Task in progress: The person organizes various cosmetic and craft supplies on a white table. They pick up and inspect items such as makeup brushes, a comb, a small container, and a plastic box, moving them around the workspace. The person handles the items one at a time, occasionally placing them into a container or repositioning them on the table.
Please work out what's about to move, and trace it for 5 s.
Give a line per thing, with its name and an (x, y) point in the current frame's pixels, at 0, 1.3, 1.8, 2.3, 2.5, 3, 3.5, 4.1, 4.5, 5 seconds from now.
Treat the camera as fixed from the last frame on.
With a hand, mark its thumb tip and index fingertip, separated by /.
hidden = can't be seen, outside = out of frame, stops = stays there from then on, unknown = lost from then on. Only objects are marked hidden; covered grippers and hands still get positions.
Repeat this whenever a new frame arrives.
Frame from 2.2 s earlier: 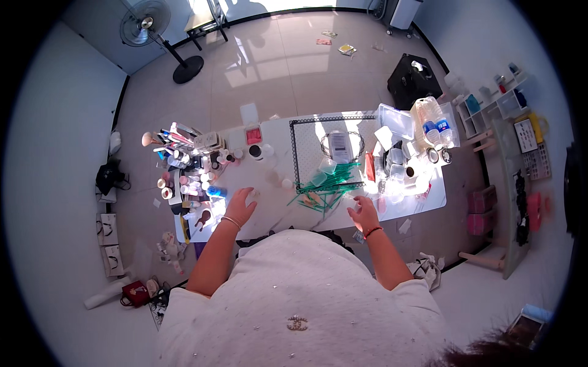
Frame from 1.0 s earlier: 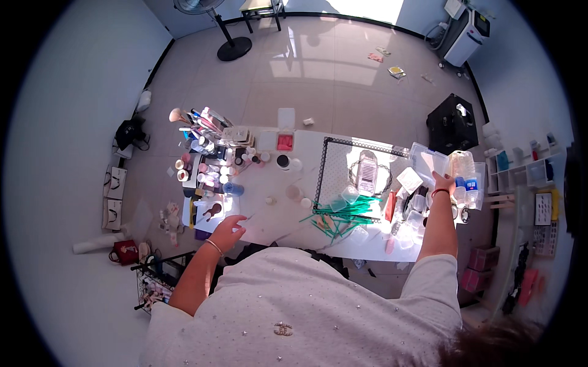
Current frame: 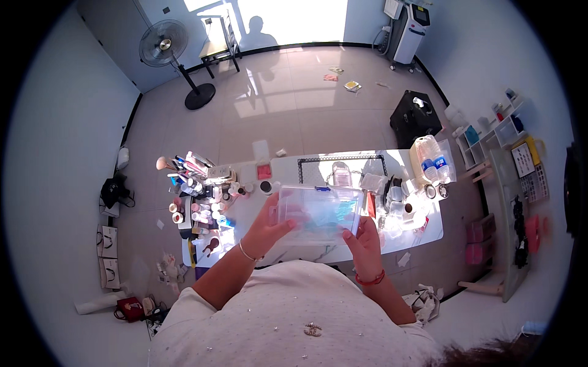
large clear plastic box with blue latch: (319, 211) (303, 220) (301, 213) (279, 225) (275, 215) (257, 206) (180, 180) (246, 207) (268, 215) (252, 212)
left hand: (294, 222)/(290, 192) (303, 260)/(273, 208) (300, 256)/(271, 209) (227, 234)/(274, 202) (211, 224)/(258, 196) (199, 216)/(239, 195) (138, 219)/(170, 179) (195, 207)/(234, 194) (221, 209)/(254, 204) (221, 223)/(240, 199)
right hand: (344, 233)/(351, 219) (315, 247)/(319, 226) (311, 248)/(315, 243) (320, 238)/(324, 218) (337, 232)/(341, 218) (349, 242)/(353, 228) stops

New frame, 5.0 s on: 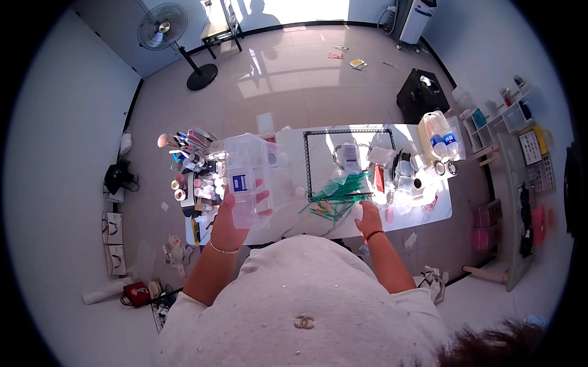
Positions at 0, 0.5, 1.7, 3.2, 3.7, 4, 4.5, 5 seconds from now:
large clear plastic box with blue latch: (255, 180) (256, 181) (269, 182) (270, 182) (307, 214) (310, 216) (308, 229) (304, 231)
small clear rectangular case: hidden hidden hidden (389, 185) (306, 186) (309, 192) (306, 199) (305, 200)
left hand: (223, 192)/(243, 169) (220, 200)/(248, 168) (245, 206)/(244, 163) (225, 189)/(266, 172) (280, 220)/(312, 211) (287, 211)/(306, 198) (292, 207)/(304, 175) (304, 217)/(306, 183)
right hand: (356, 220)/(361, 204) (356, 220)/(361, 203) (356, 220)/(361, 203) (373, 202)/(395, 178) (312, 214)/(316, 193) (310, 218)/(307, 202) (319, 219)/(313, 204) (318, 221)/(325, 203)

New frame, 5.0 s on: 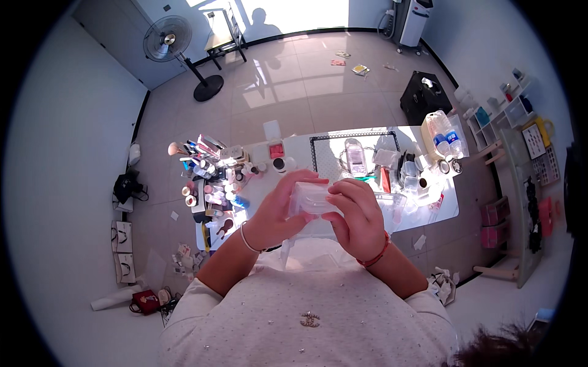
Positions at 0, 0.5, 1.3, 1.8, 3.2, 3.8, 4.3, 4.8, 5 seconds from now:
small clear rectangular case: (312, 197) (309, 198) (310, 198) (306, 199) (293, 198) stops
small clear box of metal charms: hidden hidden hidden hidden (408, 171) (319, 214) (313, 209) (309, 213) (311, 213)
left hand: (312, 214)/(312, 181) (310, 210)/(310, 185) (313, 213)/(313, 188) (315, 209)/(310, 190) (289, 196)/(290, 186) (295, 195)/(296, 186) (303, 200)/(301, 186) (300, 197)/(298, 187) (299, 195)/(297, 186)
right hand: (325, 216)/(331, 199) (327, 211)/(326, 194) (332, 208)/(333, 191) (320, 210)/(321, 194) (408, 179)/(410, 177) (337, 225)/(333, 210) (330, 221)/(324, 202) (326, 224)/(321, 205) (321, 225)/(318, 206)

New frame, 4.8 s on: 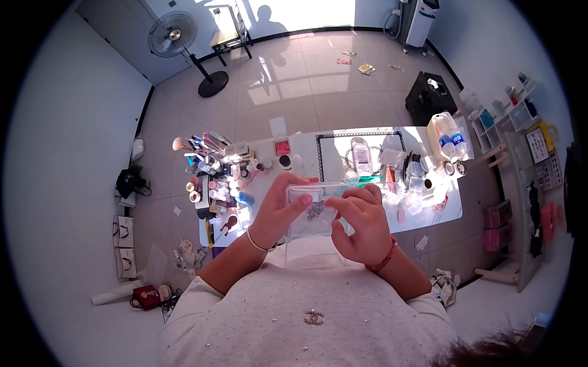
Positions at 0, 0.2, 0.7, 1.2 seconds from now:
right hand: (334, 222)/(330, 203) (329, 224)/(327, 205) (325, 218)/(328, 201) (321, 215)/(324, 196)

